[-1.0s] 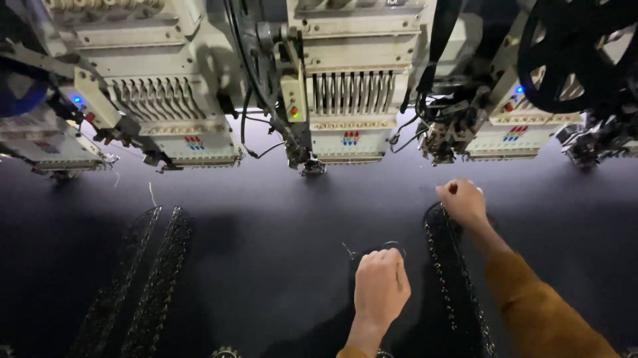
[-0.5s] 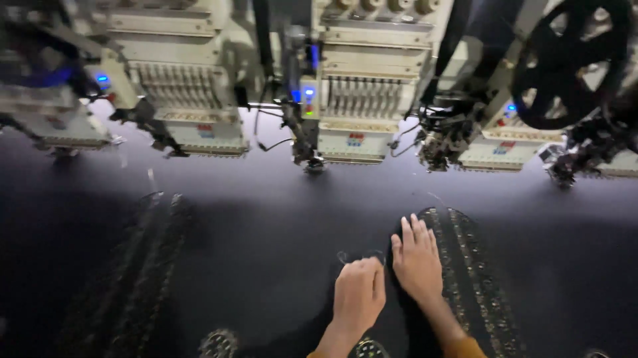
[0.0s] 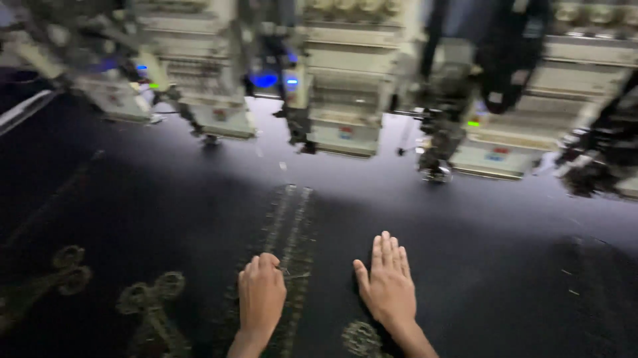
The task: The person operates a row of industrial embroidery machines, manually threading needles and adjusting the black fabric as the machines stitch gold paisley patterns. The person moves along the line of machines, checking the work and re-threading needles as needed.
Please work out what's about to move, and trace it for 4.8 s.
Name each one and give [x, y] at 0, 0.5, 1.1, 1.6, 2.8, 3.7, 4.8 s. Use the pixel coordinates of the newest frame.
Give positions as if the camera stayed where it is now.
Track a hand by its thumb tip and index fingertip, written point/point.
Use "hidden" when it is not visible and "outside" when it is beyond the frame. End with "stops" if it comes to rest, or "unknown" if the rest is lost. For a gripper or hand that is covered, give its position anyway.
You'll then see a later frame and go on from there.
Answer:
bunch of loose thread scraps: [287, 272] [244, 239] [252, 228] [255, 226] [232, 232] [202, 212] [209, 212]
short pale thread strand: [283, 167] [283, 167] [290, 176] [295, 184] hidden hidden hidden
left hand: [275, 267]/[278, 266] [239, 234]/[240, 234] [248, 225]/[248, 226] [250, 221]/[251, 228] [232, 212]/[237, 210] [200, 196]/[205, 198] [199, 207]/[207, 211]
right hand: [356, 263]/[379, 238] [305, 205]/[314, 195] [303, 189]/[314, 195] [320, 191]/[315, 189] [232, 217]/[235, 221] [273, 159]/[274, 152] [265, 235]/[270, 210]

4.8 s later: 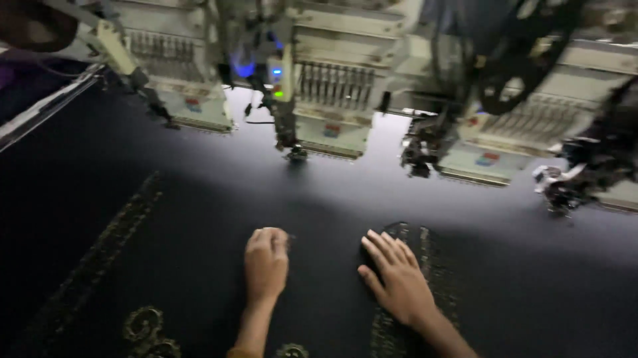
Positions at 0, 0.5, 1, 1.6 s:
bunch of loose thread scraps: [289, 240] [300, 280] [312, 274] [326, 265]
left hand: [279, 234]/[284, 237] [341, 274]/[340, 290] [360, 295]/[363, 313] [322, 242]/[320, 254]
right hand: [361, 268]/[364, 238] outside/[422, 313] outside/[432, 322] [361, 193]/[356, 190]

